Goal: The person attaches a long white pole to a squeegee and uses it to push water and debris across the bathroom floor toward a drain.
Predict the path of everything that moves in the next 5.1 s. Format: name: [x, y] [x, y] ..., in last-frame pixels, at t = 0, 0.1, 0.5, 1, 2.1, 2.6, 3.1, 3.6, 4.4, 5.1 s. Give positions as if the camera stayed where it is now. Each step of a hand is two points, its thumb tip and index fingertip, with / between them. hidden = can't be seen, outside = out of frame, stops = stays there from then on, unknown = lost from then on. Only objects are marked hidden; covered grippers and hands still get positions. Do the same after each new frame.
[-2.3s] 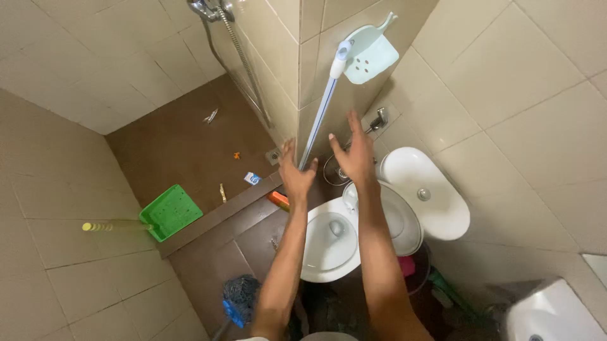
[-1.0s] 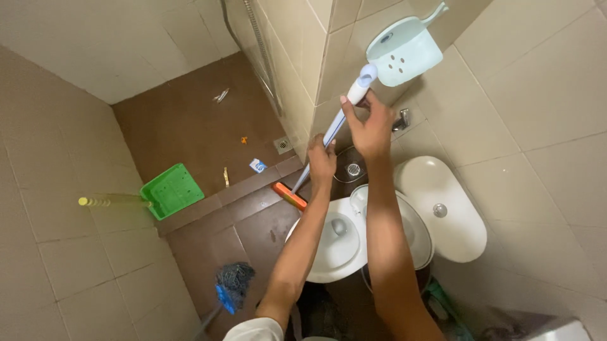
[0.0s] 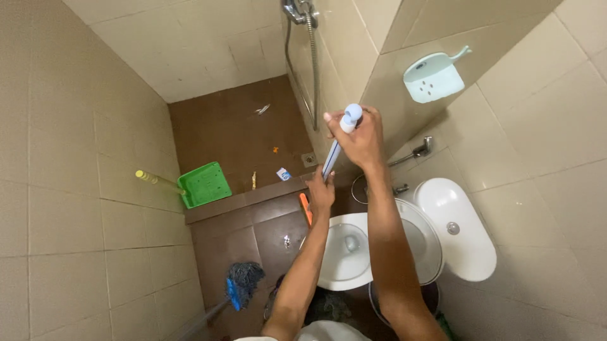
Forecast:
long white pole with orange head: [332, 158] [324, 159] [280, 144] [211, 121] [151, 97] [148, 83] [162, 77] [179, 58] [155, 46] [154, 37]
left hand: [331, 173]/[324, 165] [322, 176]/[319, 168] [285, 164]/[283, 154] [230, 138]/[231, 134] [170, 115]/[172, 111] [164, 100]/[166, 93] [176, 100]/[180, 94] [200, 79]/[197, 72] [174, 75]/[177, 69] [173, 67]/[173, 60]
right hand: [326, 118]/[329, 120] [310, 121]/[316, 124] [254, 92]/[268, 101] [175, 59]/[186, 79] [127, 60]/[137, 70] [138, 53]/[142, 61] [143, 45]/[145, 45] [166, 31]/[166, 34] [139, 9]/[141, 12] outside/[137, 2]

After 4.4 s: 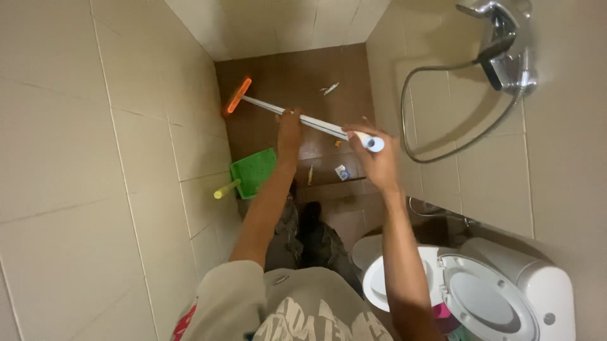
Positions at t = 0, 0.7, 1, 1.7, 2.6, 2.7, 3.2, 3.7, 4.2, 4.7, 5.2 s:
long white pole with orange head: [307, 120] [288, 81] [298, 69] [310, 53] [320, 2] [327, 3] outside outside outside outside outside
left hand: [296, 123]/[300, 114] [284, 95]/[284, 83] [291, 87]/[296, 74] [301, 68]/[308, 62] [307, 24]/[310, 8] [312, 28]/[316, 17] [352, 6]/[357, 0] outside outside outside outside
right hand: [349, 134]/[343, 129] [310, 71]/[309, 68] [326, 57]/[322, 55] [347, 48]/[347, 42] outside outside outside outside outside outside outside

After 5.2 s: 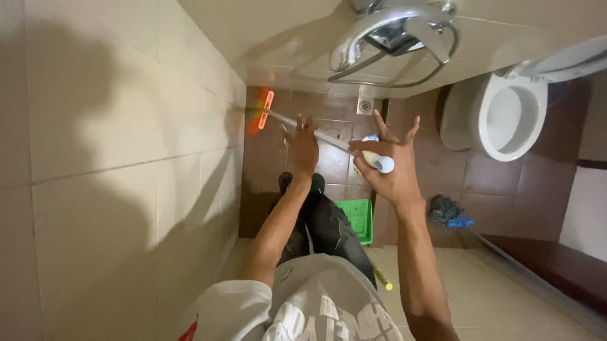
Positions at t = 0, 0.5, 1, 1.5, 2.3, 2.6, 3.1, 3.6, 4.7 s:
long white pole with orange head: [325, 138] [369, 142] [381, 138] [345, 136] [357, 144] [362, 147] [342, 151] [347, 162] [403, 198]
left hand: [312, 137]/[314, 124] [350, 140]/[354, 130] [351, 137]/[355, 124] [327, 139]/[329, 125] [343, 143]/[348, 133] [347, 140]/[350, 135] [323, 150]/[327, 140] [325, 152]/[331, 149] [382, 180]/[385, 179]
right hand: [355, 159]/[350, 149] [409, 162]/[404, 157] [443, 147]/[433, 146] [387, 153]/[383, 146] [387, 164]/[384, 158] [402, 168]/[401, 164] [382, 172]/[383, 169] [382, 188]/[382, 181] [438, 231]/[438, 228]

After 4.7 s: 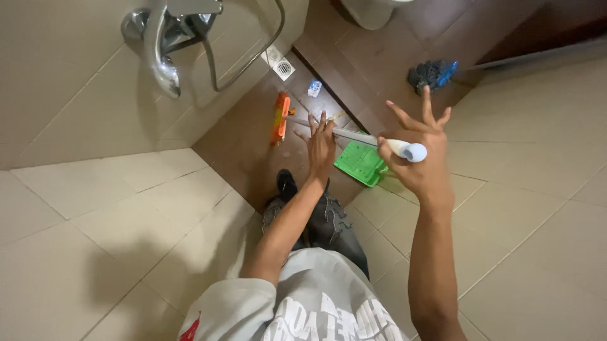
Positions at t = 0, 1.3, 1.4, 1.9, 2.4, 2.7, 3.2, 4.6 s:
long white pole with orange head: [349, 134] [276, 148] [276, 146] [277, 128] [303, 119] [315, 111] [319, 105] [350, 98]
left hand: [332, 130]/[334, 126] [278, 145]/[270, 139] [270, 147]/[270, 138] [273, 122]/[277, 125] [293, 122]/[305, 113] [303, 112]/[310, 108] [310, 101]/[316, 100] [331, 96]/[339, 94]
right hand: [379, 145]/[379, 142] [306, 157]/[299, 151] [299, 153]/[295, 148] [302, 142]/[298, 136] [317, 143]/[314, 133] [340, 135]/[339, 128] [339, 126]/[337, 120] [385, 116]/[381, 113]

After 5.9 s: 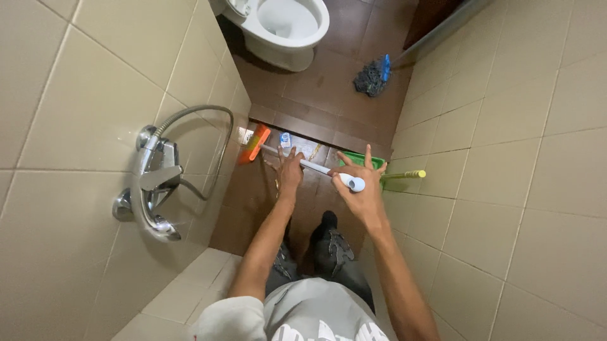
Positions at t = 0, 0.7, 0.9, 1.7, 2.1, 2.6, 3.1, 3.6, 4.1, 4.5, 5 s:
long white pole with orange head: [309, 165] [311, 166] [314, 170] [382, 208] [410, 234] [409, 237] [400, 243] [387, 272] [384, 329] outside outside
left hand: [297, 166]/[303, 159] [296, 163]/[302, 163] [297, 169]/[303, 168] [345, 192]/[356, 186] [372, 214]/[379, 208] [375, 219]/[378, 215] [372, 229]/[373, 223] [367, 253]/[366, 248] [358, 301]/[365, 296] [365, 332]/[367, 335] outside
right hand: [334, 178]/[331, 175] [340, 177]/[336, 175] [347, 175]/[342, 178] [455, 230]/[437, 238] [498, 267]/[477, 272] [503, 271]/[479, 274] [480, 280]/[458, 280] [454, 320]/[438, 317] outside outside outside

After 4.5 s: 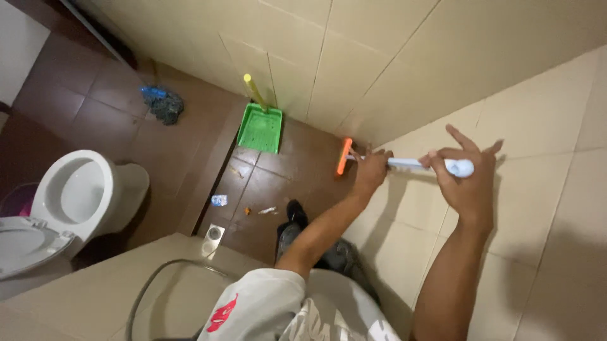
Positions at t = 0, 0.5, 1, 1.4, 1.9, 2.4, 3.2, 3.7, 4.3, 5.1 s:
long white pole with orange head: [401, 163] [421, 168] [434, 160] [426, 160] [411, 155] [391, 157] [380, 154] [363, 149] [413, 167] [390, 166]
left hand: [386, 163]/[389, 161] [409, 173]/[412, 170] [414, 168]/[418, 160] [406, 166]/[407, 160] [391, 163]/[392, 157] [370, 160]/[374, 152] [357, 153]/[361, 150] [343, 149]/[346, 139] [393, 170]/[395, 162] [380, 171]/[381, 166]
right hand: [431, 155]/[426, 158] [456, 148]/[448, 160] [473, 143]/[465, 147] [469, 148]/[457, 153] [455, 141]/[440, 147] [434, 148]/[423, 154] [424, 147]/[412, 152] [408, 148]/[397, 151] [456, 162]/[442, 163] [413, 159]/[405, 165]

